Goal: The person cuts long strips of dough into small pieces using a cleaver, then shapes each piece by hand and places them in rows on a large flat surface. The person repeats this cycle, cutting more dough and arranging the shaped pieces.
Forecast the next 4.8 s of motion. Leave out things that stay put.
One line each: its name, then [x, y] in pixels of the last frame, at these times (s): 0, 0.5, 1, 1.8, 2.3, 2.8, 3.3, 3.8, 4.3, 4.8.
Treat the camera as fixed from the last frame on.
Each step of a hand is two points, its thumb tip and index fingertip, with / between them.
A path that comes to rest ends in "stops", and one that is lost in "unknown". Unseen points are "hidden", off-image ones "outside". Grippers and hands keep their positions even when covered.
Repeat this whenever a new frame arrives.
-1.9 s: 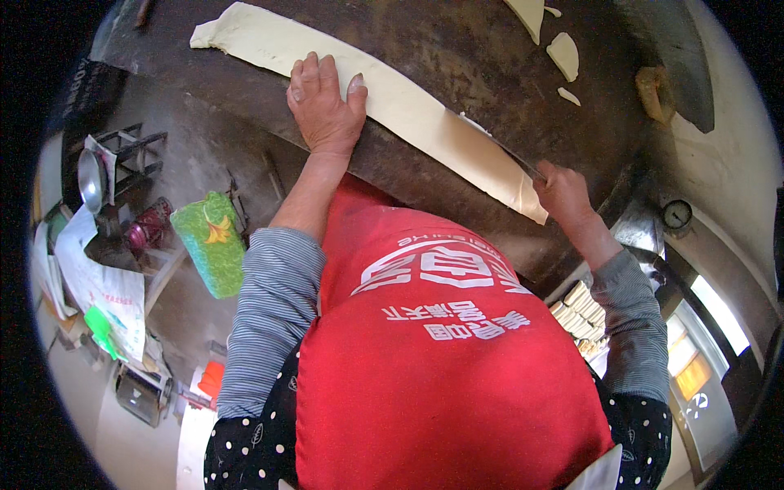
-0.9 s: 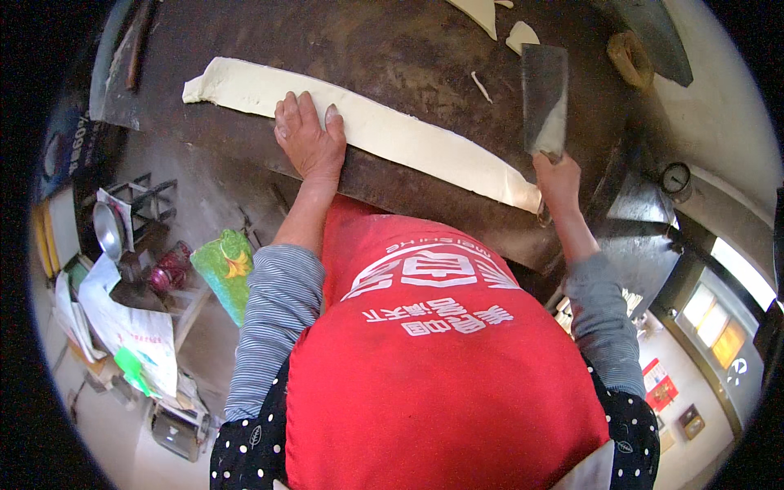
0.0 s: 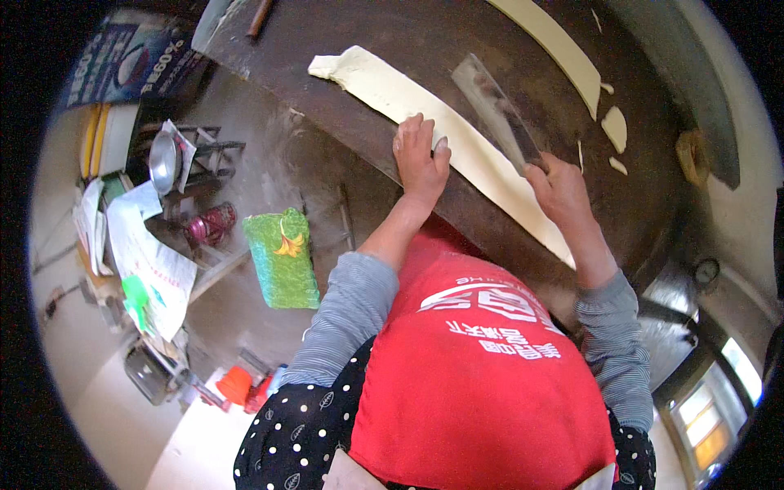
steel cleaver: [496, 110] [392, 43] [376, 47] [433, 81] [446, 94] [479, 121] [520, 165] [545, 194] [562, 213] [572, 229]
left hand: [442, 141]/[430, 119] [390, 83]/[372, 61] [392, 82]/[372, 59] [394, 80]/[373, 58] [442, 123]/[424, 98] [447, 124]/[429, 99] [445, 123]/[426, 98] [443, 121]/[424, 99] stops
right hand: [529, 168]/[535, 167] [433, 76]/[445, 78] [419, 71]/[432, 73] [482, 121]/[487, 122] [498, 137]/[501, 140] [524, 168]/[531, 168] [560, 211]/[561, 206] [581, 237]/[584, 234] [592, 254]/[596, 251] [597, 264]/[601, 259]

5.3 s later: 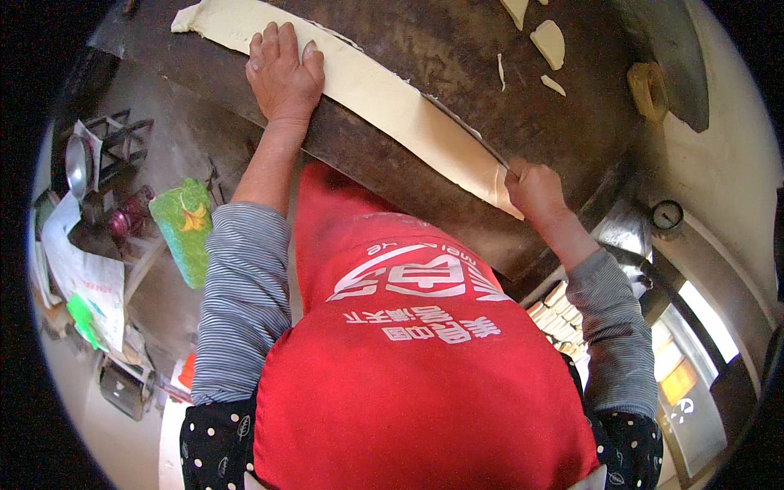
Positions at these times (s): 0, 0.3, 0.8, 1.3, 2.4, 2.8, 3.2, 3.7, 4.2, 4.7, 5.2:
steel cleaver: [466, 127] [550, 100] [495, 171] [458, 181] [446, 177] [417, 157] [533, 184] [529, 203] [533, 233] stops
small dough chunk: [185, 20] [185, 20] [185, 20] [185, 20] [185, 20] [185, 20] [185, 20] [185, 20] [185, 20] [201, 13] outside
thin dough sliver: [472, 130] [515, 68] stops
thin dough sliver: hidden hidden hidden hidden [425, 165] [406, 156] [396, 178] [388, 153] hidden hidden hidden
left hand: [312, 46]/[290, 23] [314, 44]/[289, 24] [317, 45]/[291, 25] [319, 44]/[293, 25] [322, 42]/[295, 23] [309, 44]/[285, 25] [295, 58]/[280, 41] [394, 192]/[390, 182] [223, 47]/[233, 40] [187, 19]/[195, 10] outside
right hand: [511, 174]/[515, 171] [543, 157]/[548, 160] [515, 228]/[516, 217] [500, 228]/[505, 223] [487, 224]/[492, 217] [469, 206]/[474, 204] [505, 230]/[502, 230] [502, 240]/[498, 248] [505, 253]/[502, 256] [501, 253]/[495, 261] [499, 258]/[494, 262]

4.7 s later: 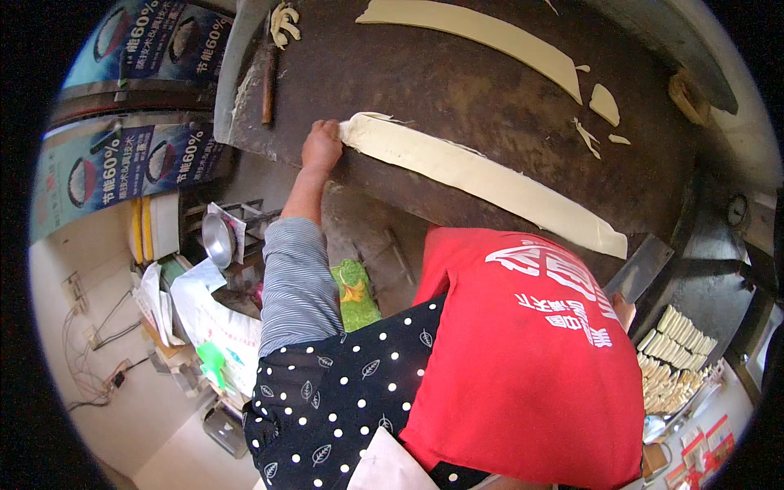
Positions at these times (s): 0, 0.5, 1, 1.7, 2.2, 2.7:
steel cleaver: [639, 269] [640, 272] [635, 275] [632, 272] [606, 249] [593, 240]
small dough chunk: [342, 130] [363, 42] [366, 34] stops
thin dough sliver: [375, 115] [375, 115] [380, 111] [340, 87] stops
left hand: [329, 134]/[332, 125] [355, 105]/[351, 101] [352, 119]/[347, 117] [468, 144]/[479, 126] [568, 243]/[584, 239] [562, 242]/[578, 237]
right hand: [616, 292]/[612, 301] [615, 297]/[611, 302] [611, 294]/[606, 300] [605, 285]/[603, 290] [598, 297]/[588, 293] [586, 284]/[575, 295]

